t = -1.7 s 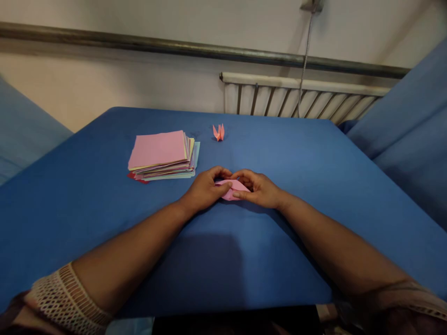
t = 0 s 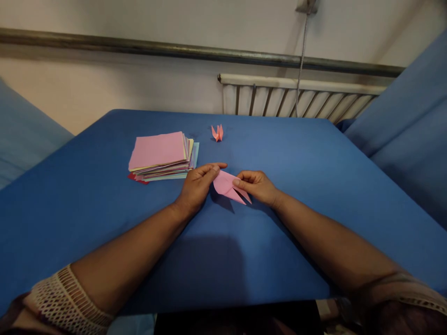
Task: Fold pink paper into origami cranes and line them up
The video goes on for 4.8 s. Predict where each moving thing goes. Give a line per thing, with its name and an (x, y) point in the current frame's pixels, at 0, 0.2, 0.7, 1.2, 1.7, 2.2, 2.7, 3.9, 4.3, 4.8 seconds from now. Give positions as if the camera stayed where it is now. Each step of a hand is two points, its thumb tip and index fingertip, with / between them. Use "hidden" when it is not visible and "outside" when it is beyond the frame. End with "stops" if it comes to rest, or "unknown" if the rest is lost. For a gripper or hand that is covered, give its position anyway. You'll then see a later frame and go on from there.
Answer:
pink diamond-shaped folded paper: (229, 185) (230, 185) (234, 174) (234, 173) (231, 178) (231, 180) (231, 179) (234, 182) (230, 184) (231, 186)
left hand: (221, 167)/(227, 169) (218, 168)/(224, 166) (229, 175)/(224, 177) (228, 170)/(223, 171) (232, 176)/(223, 169) (237, 179)/(228, 181) (238, 186)/(229, 184) (236, 185)/(236, 183) (235, 179)/(235, 184) (235, 178)/(236, 185)
right hand: (232, 182)/(237, 187) (233, 181)/(237, 186) (238, 169)/(239, 175) (239, 168)/(238, 173) (230, 174)/(239, 185) (229, 177)/(237, 180) (229, 178)/(237, 181) (229, 178)/(231, 182) (233, 174)/(237, 180) (240, 171)/(241, 176)

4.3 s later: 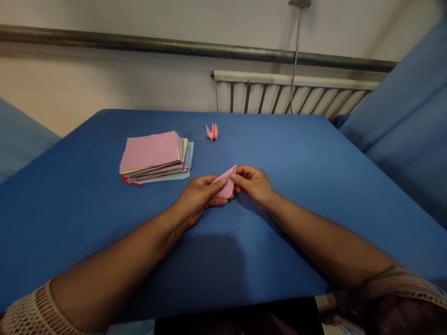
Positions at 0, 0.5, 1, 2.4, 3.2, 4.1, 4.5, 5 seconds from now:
pink diamond-shaped folded paper: (226, 184) (227, 186) (226, 186) (226, 183) (227, 184) (229, 186) (232, 192) (231, 196)
left hand: (230, 179)/(231, 184) (231, 178)/(232, 185) (230, 176)/(230, 188) (230, 182)/(227, 190) (232, 183)/(228, 191) (234, 182)/(238, 188) (238, 188)/(241, 195) (239, 189)/(240, 203)
right hand: (229, 174)/(233, 180) (236, 171)/(237, 176) (237, 169)/(237, 177) (235, 170)/(235, 177) (240, 163)/(235, 177) (234, 168)/(235, 176) (233, 170)/(236, 179) (231, 175)/(235, 184)

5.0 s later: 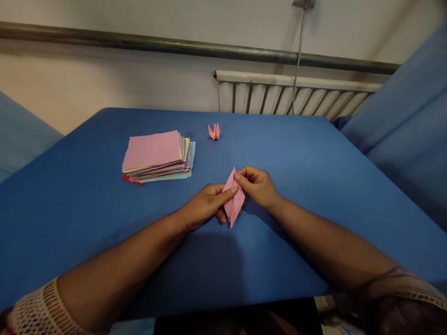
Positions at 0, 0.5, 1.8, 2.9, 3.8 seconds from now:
left hand: (241, 190)/(241, 203) (244, 197)/(241, 197) (231, 200)/(239, 197) (236, 194)/(236, 194) (233, 198)/(239, 194)
right hand: (233, 175)/(237, 184) (234, 173)/(242, 187) (262, 186)/(256, 185) (261, 202)/(250, 195) (249, 206)/(248, 184)

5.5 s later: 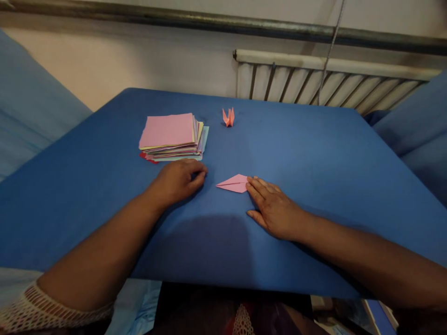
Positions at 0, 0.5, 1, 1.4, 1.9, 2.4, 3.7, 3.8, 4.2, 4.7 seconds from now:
pink diamond-shaped folded paper: (240, 183) (239, 184) (240, 185) (243, 190) (234, 191) (241, 189) (238, 179) (238, 179) (244, 179) (244, 178)
left hand: (206, 176)/(208, 177) (217, 184)/(212, 183) (217, 189)/(218, 188) (220, 185)/(220, 181) (227, 185)/(227, 180) (226, 181)/(223, 179) (226, 176)/(223, 177) (225, 175)/(224, 173) (237, 203)/(247, 180) (239, 208)/(246, 182)
right hand: (249, 211)/(245, 185) (250, 211)/(245, 186) (249, 191)/(245, 182) (244, 187)/(248, 183) (236, 189)/(247, 187) (239, 186)/(249, 184) (246, 178)/(249, 173) (248, 178)/(249, 174) (246, 179)/(245, 175) (256, 194)/(255, 174)

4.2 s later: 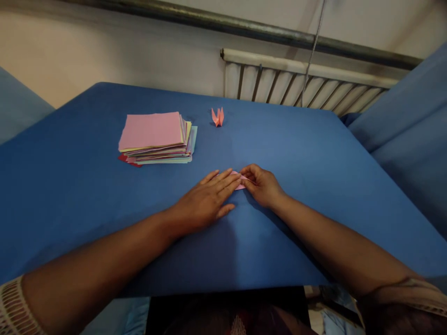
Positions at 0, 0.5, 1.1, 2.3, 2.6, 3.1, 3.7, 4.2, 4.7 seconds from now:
pink diamond-shaped folded paper: (237, 181) (238, 180) (231, 175) (233, 180) (234, 179) (232, 180) (233, 179) (236, 179) (242, 181)
left hand: (232, 205)/(241, 182) (234, 210)/(239, 183) (233, 212)/(237, 184) (225, 215)/(231, 191) (225, 213)/(232, 190) (220, 200)/(223, 188) (223, 194)/(227, 185) (236, 181)/(237, 178) (237, 180)/(237, 184)
right hand: (240, 180)/(238, 176) (250, 195)/(248, 175) (232, 205)/(235, 178) (246, 203)/(250, 185) (253, 194)/(259, 176) (244, 197)/(240, 182) (265, 171)/(261, 174) (254, 182)/(252, 176) (265, 185)/(252, 180)

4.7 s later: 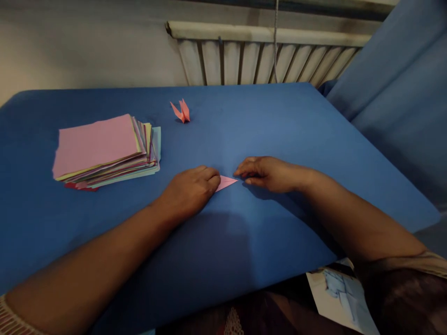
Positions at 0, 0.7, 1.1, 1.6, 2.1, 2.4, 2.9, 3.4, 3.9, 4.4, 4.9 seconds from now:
pink diamond-shaped folded paper: (221, 182) (223, 183) (224, 183) (223, 183) (221, 183) (220, 184) (212, 184) stops
left hand: (215, 184)/(217, 187) (217, 184)/(217, 188) (218, 185)/(217, 189) (218, 185)/(216, 190) (218, 187)/(220, 186) (215, 189)/(220, 184) (204, 195)/(213, 185) (209, 199)/(216, 187) (207, 195)/(213, 189) (209, 193)/(212, 193) (207, 191)/(208, 193)
right hand: (247, 182)/(232, 180) (247, 191)/(228, 185) (251, 191)/(231, 185) (252, 192)/(232, 181) (244, 190)/(231, 178) (240, 199)/(235, 188) (222, 206)/(215, 181) (222, 205)/(215, 184) (217, 195)/(218, 190) (218, 190)/(219, 192) (216, 190)/(220, 192)

